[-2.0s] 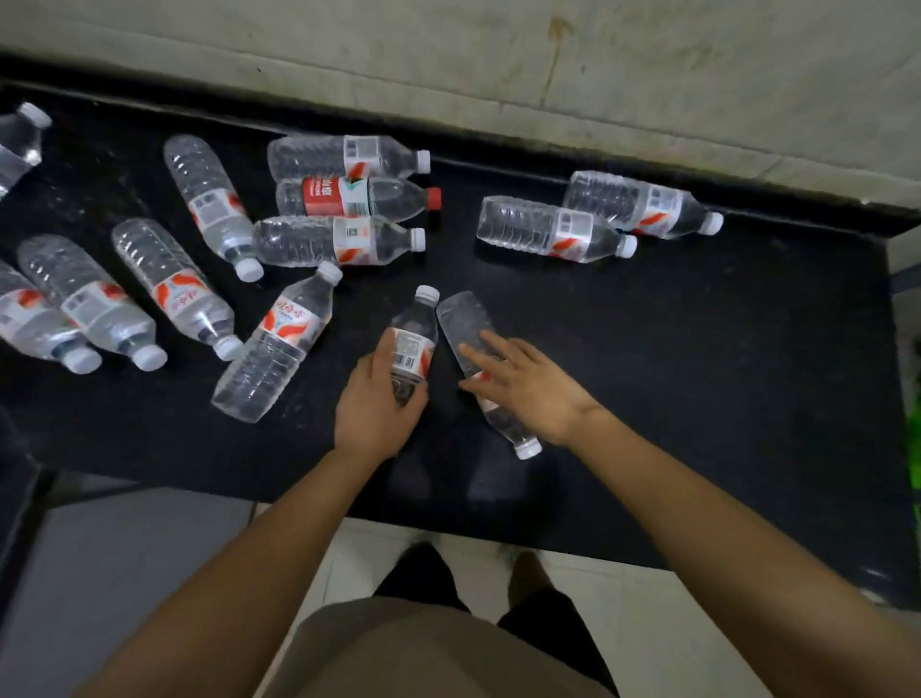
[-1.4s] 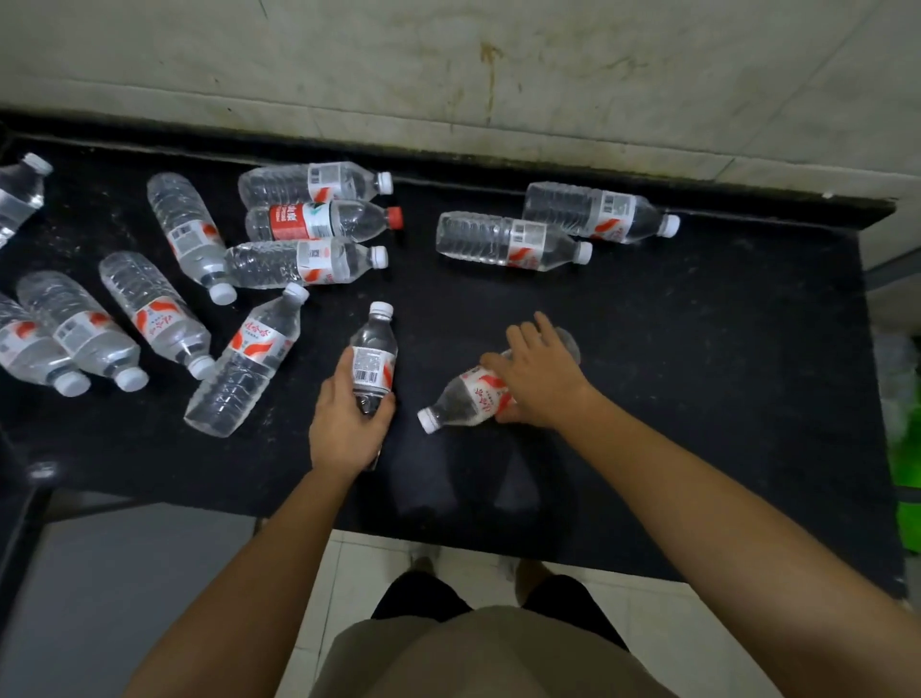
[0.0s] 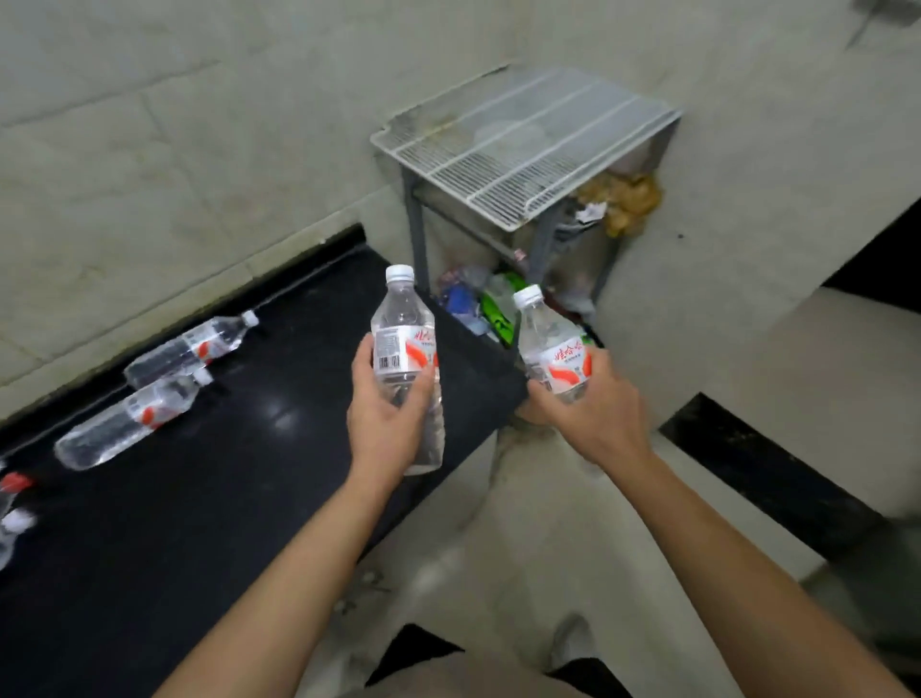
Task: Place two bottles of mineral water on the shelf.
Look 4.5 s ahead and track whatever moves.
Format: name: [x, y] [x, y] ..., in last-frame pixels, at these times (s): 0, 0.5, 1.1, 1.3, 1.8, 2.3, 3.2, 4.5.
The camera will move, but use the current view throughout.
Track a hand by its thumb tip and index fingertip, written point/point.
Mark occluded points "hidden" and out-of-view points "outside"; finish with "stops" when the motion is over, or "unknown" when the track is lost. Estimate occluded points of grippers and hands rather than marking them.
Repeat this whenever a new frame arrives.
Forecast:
white-capped water bottle: [407, 368] [588, 204] [508, 74] [485, 58] [442, 46] [433, 46] [433, 51] [440, 59]
white-capped water bottle: [557, 360] [804, 166] outside outside outside outside outside outside
left hand: [430, 369]/[380, 335] [639, 219]/[575, 159] [546, 67]/[499, 41] [516, 57]/[484, 28] [468, 44]/[436, 21] [454, 45]/[426, 23] [454, 55]/[428, 43] [411, 237]/[361, 240]
right hand: [530, 385]/[570, 359] [731, 184]/[752, 190] [613, 32]/[640, 10] [575, 19]/[592, 9] [484, 7]/[498, 2] [469, 52]/[464, 21] [471, 70]/[460, 40] [435, 178]/[415, 138]

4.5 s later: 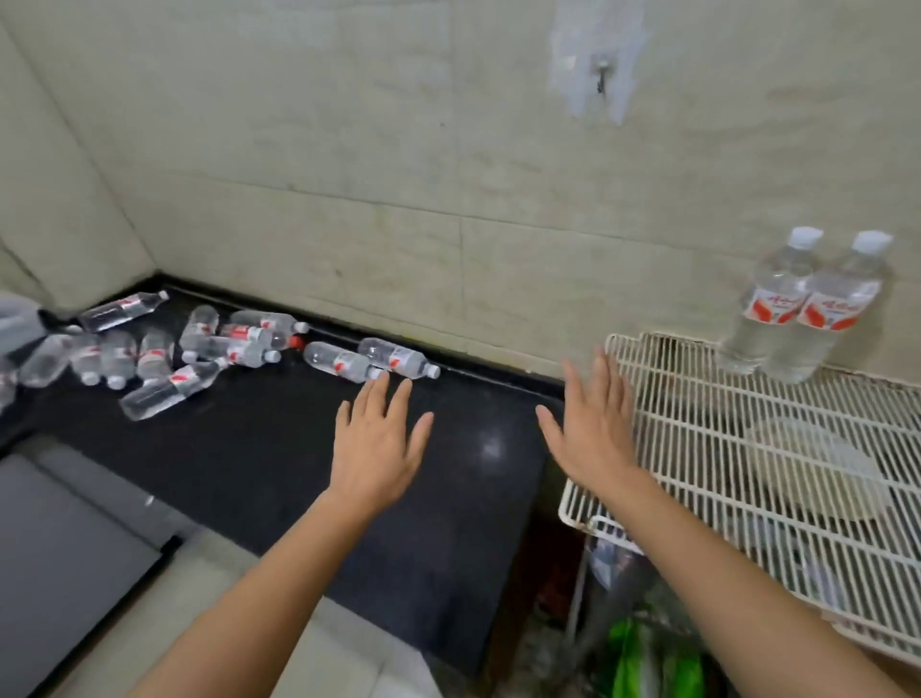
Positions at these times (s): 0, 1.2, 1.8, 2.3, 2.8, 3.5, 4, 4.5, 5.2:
white-capped water bottle: [343, 363] [343, 363] [349, 376] [340, 388] [315, 411] [301, 419] [291, 430] [319, 408] [503, 519]
white-capped water bottle: [397, 358] [397, 358] [399, 359] [400, 375] [398, 445] [353, 453] [361, 467] [366, 464] outside
left hand: [425, 420]/[402, 387] [310, 351]/[311, 331] [343, 370]/[354, 354] [336, 382]/[345, 363] [306, 407]/[309, 384] [294, 418]/[299, 398] [290, 430]/[295, 412] [320, 410]/[323, 400] [503, 501]/[544, 488]
right hand: [542, 404]/[573, 362] [381, 364]/[401, 336] [384, 359]/[401, 344] [383, 373]/[413, 366] [409, 421]/[429, 422] [338, 432]/[369, 417] [354, 436]/[371, 470] [338, 436]/[373, 450] [584, 673]/[646, 661]

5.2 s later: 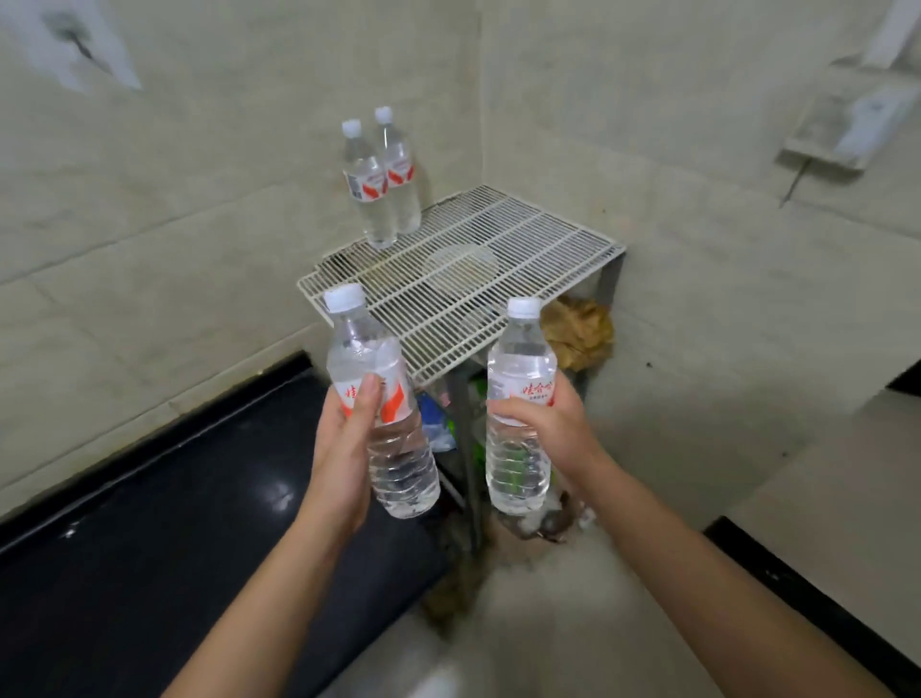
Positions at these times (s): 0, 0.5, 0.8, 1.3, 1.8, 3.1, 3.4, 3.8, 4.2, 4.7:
white-capped water bottle: [381, 403] [433, 278] [376, 222] [331, 198] stops
white-capped water bottle: [520, 407] [560, 270] [492, 193] [445, 163] [421, 156] [425, 170] stops
left hand: [375, 376]/[383, 359] [447, 258]/[421, 245] [380, 197]/[367, 200] [339, 184]/[320, 180] [344, 186]/[324, 177] [296, 268]/[233, 258] [128, 443]/outside unknown
right hand: [491, 409]/[502, 381] [544, 235]/[536, 241] [469, 172]/[475, 180] [430, 155]/[439, 151] [405, 143]/[414, 139] [363, 220]/[352, 162] [252, 325]/[221, 254] outside outside outside

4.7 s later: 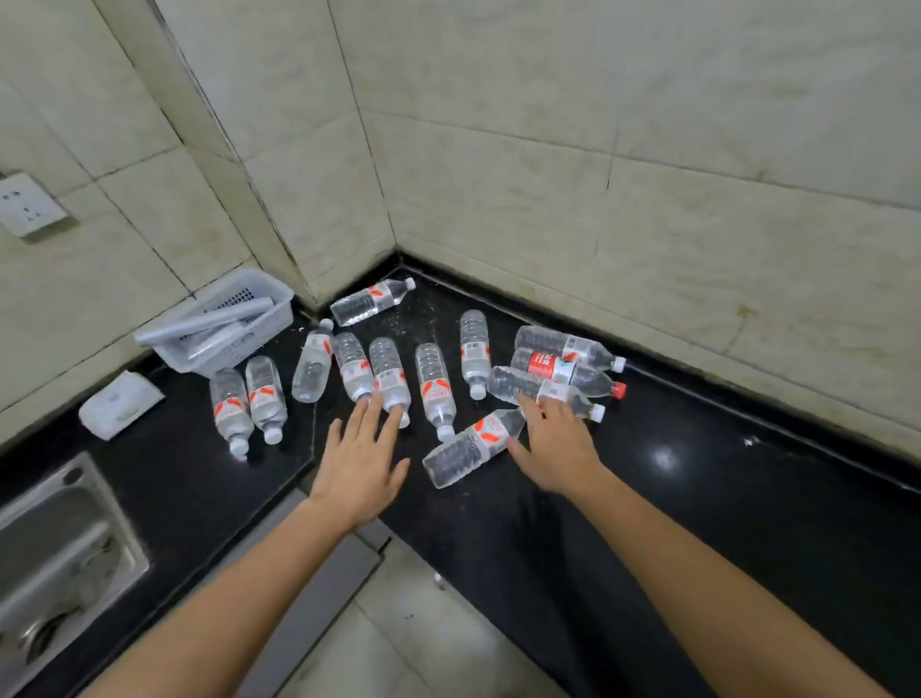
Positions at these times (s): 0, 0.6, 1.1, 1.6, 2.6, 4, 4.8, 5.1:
white-capped water bottle: [435, 389] [434, 385] [441, 392] [469, 448] outside hidden hidden outside
white-capped water bottle: [475, 446] [474, 438] [497, 449] [530, 521] outside hidden hidden hidden
left hand: [407, 457]/[395, 403] [415, 410]/[452, 380] [448, 418]/[472, 387] [485, 459]/[476, 432] outside unknown
right hand: [509, 434]/[524, 393] [449, 426]/[495, 409] [461, 466]/[507, 427] [495, 523]/[569, 510] outside unknown

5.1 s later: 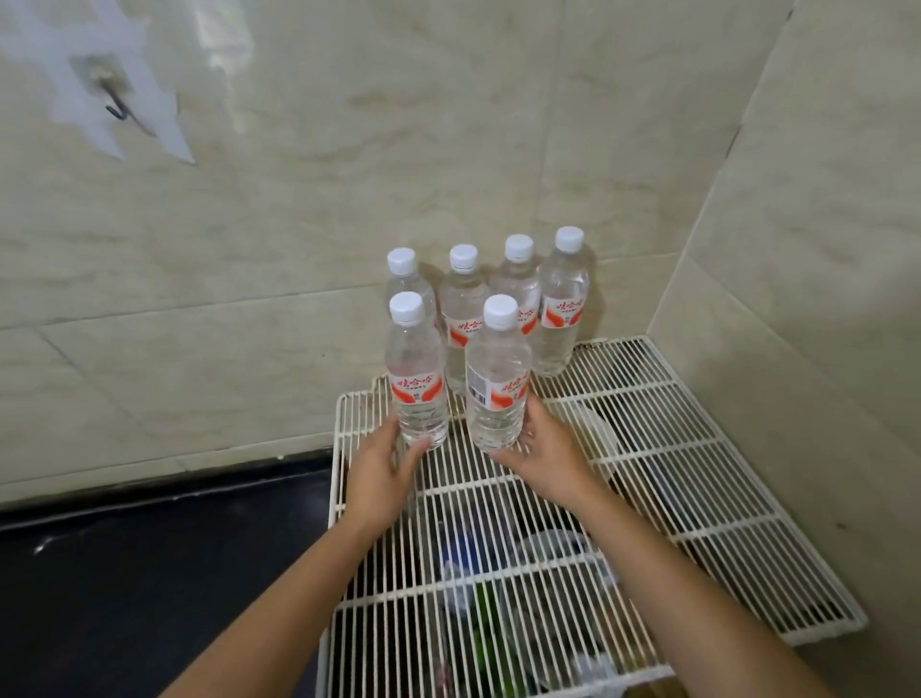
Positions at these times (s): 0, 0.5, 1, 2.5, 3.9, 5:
white-capped water bottle: [498, 376] [476, 356] [476, 357] hidden hidden hidden
right hand: [483, 457]/[503, 385] [460, 429]/[495, 377] [470, 432]/[498, 374] outside outside outside

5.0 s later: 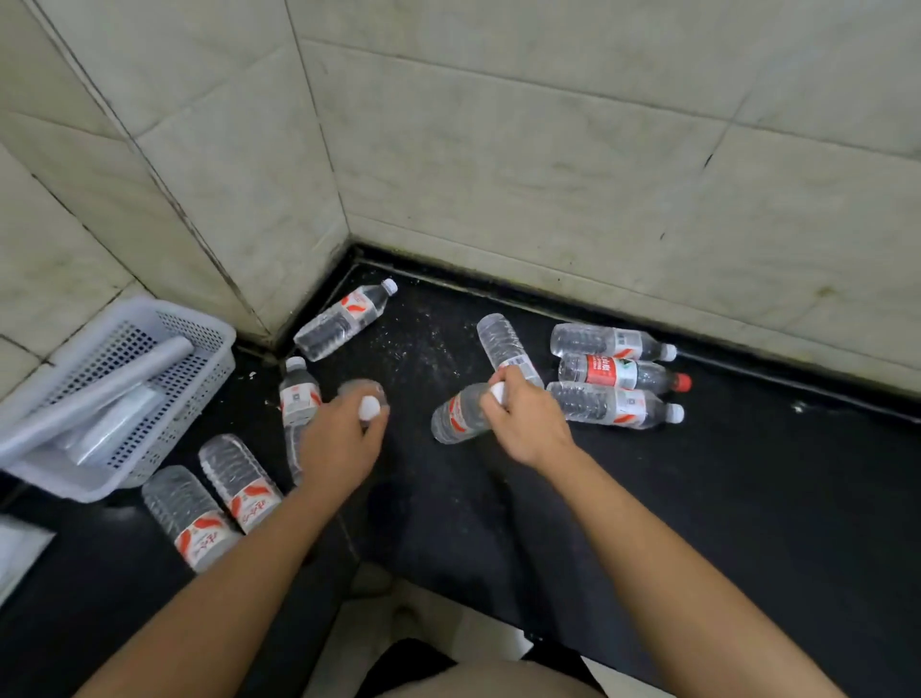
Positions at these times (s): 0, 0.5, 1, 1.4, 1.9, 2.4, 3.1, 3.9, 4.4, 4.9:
white-capped water bottle: [360, 407] [423, 441] [399, 433] [398, 425] [442, 425] [623, 504] outside hidden outside outside
white-capped water bottle: [469, 412] [506, 437] [493, 418] [474, 409] [556, 460] [786, 668] hidden hidden hidden hidden
left hand: [381, 408]/[377, 398] [421, 385]/[407, 390] [377, 380]/[356, 392] [386, 395]/[378, 392] [468, 391]/[453, 385] [655, 451]/[634, 417] unknown
right hand: [486, 394]/[493, 390] [494, 407]/[499, 398] [469, 421]/[490, 378] [460, 431]/[487, 397] [551, 466]/[598, 470] [706, 582]/[745, 569] outside unknown

